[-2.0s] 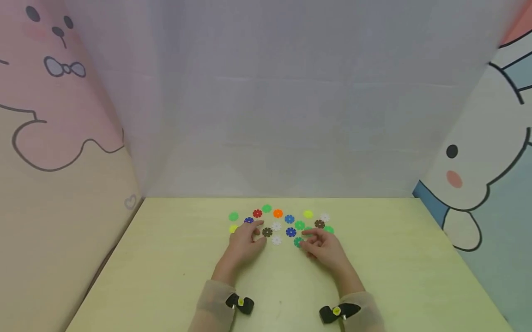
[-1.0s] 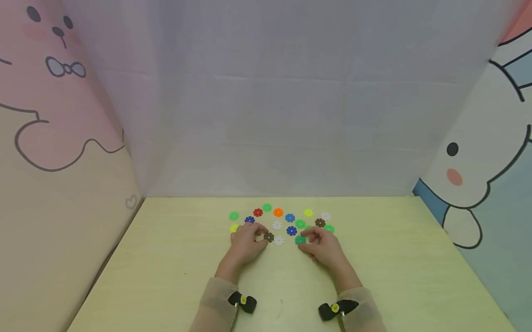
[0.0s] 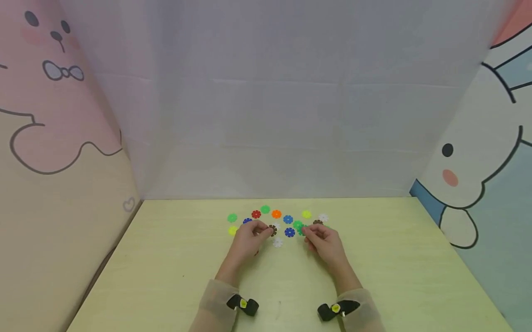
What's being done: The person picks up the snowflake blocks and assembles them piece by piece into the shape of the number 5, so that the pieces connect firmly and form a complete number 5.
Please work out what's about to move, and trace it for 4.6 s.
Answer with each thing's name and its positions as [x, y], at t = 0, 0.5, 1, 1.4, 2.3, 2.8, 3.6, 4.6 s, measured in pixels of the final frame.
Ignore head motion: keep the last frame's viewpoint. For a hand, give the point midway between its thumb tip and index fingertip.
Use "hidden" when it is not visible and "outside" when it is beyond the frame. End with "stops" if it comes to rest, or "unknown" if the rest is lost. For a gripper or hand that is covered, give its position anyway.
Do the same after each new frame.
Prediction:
brown snowflake block: [272, 230] [281, 236] stops
dark green snowflake block: [303, 231] [295, 234] [291, 237] stops
left hand: [270, 232] [281, 236] stops
right hand: [302, 231] [294, 238] [290, 240] [290, 241] [288, 241] [295, 238] [306, 232] [305, 237]

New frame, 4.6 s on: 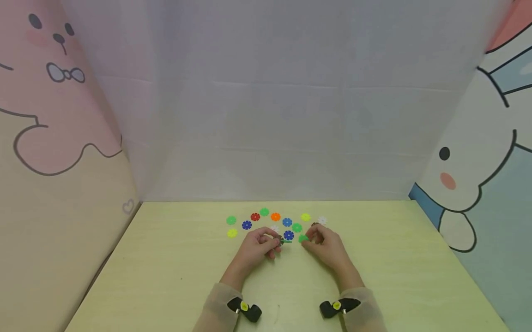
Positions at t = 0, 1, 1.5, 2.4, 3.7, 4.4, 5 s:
light green snowflake block: [303, 239] [297, 239] stops
right hand: [303, 240] [295, 241] [293, 243] [290, 245] [307, 237] [324, 231] [324, 233]

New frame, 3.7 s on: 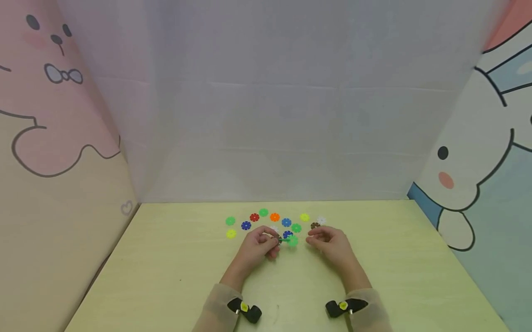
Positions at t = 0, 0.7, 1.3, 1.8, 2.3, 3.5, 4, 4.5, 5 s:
light green snowflake block: [324, 232] [324, 232] [324, 233] [323, 234] [321, 234] [302, 235] [299, 237] stops
right hand: [307, 237] [323, 231] [324, 233] [324, 235] [321, 234] [300, 237] [297, 239] stops

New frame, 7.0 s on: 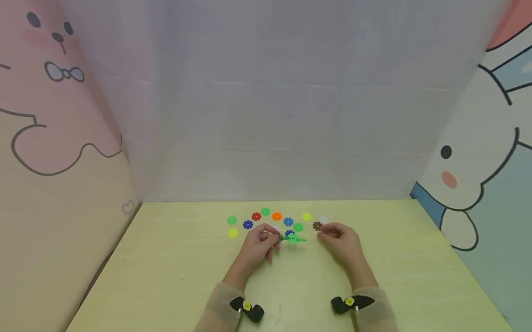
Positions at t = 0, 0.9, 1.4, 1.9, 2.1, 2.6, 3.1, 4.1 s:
brown snowflake block: [318, 226] [316, 234] [317, 239] [323, 230] [320, 230] [314, 237] [312, 236] [309, 234]
right hand: [319, 233] [313, 235] [314, 242] [316, 233] [315, 234] [312, 235] [309, 235] [307, 231]

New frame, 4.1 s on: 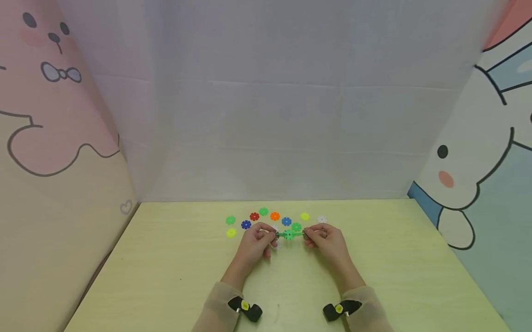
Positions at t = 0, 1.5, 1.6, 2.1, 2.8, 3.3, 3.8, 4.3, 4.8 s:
dark green snowflake block: [282, 234] [282, 234] [281, 233] [281, 233] [285, 238] [283, 237] [275, 226] stops
light green snowflake block: [289, 234] [289, 235] [289, 234] [289, 234] [291, 234] [289, 231] [278, 221] stops
light green snowflake block: [298, 234] [297, 235] [296, 234] [296, 233] [298, 232] [295, 227] [282, 214] stops
brown snowflake block: [307, 234] [303, 235] [303, 234] [303, 233] [306, 228] [300, 221] [286, 207] [286, 211] [287, 212]
right hand: [305, 231] [303, 234] [303, 233] [303, 232] [306, 228] [303, 222] [292, 237] [285, 235] [289, 242]

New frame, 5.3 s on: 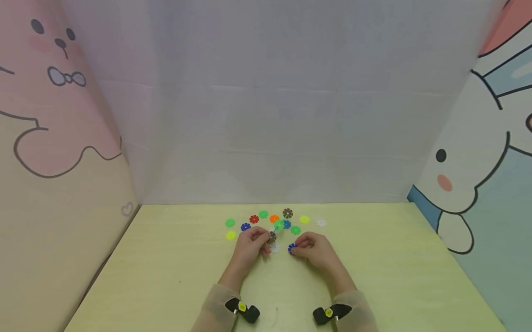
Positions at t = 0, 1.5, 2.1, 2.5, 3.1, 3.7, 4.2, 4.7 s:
brown snowflake block: [271, 237] [278, 237] [280, 240] stops
left hand: [269, 235] [275, 236] [278, 241] stops
right hand: [292, 248] [289, 243] [287, 246] [286, 248] [285, 248] [288, 245] [303, 229] [315, 220]

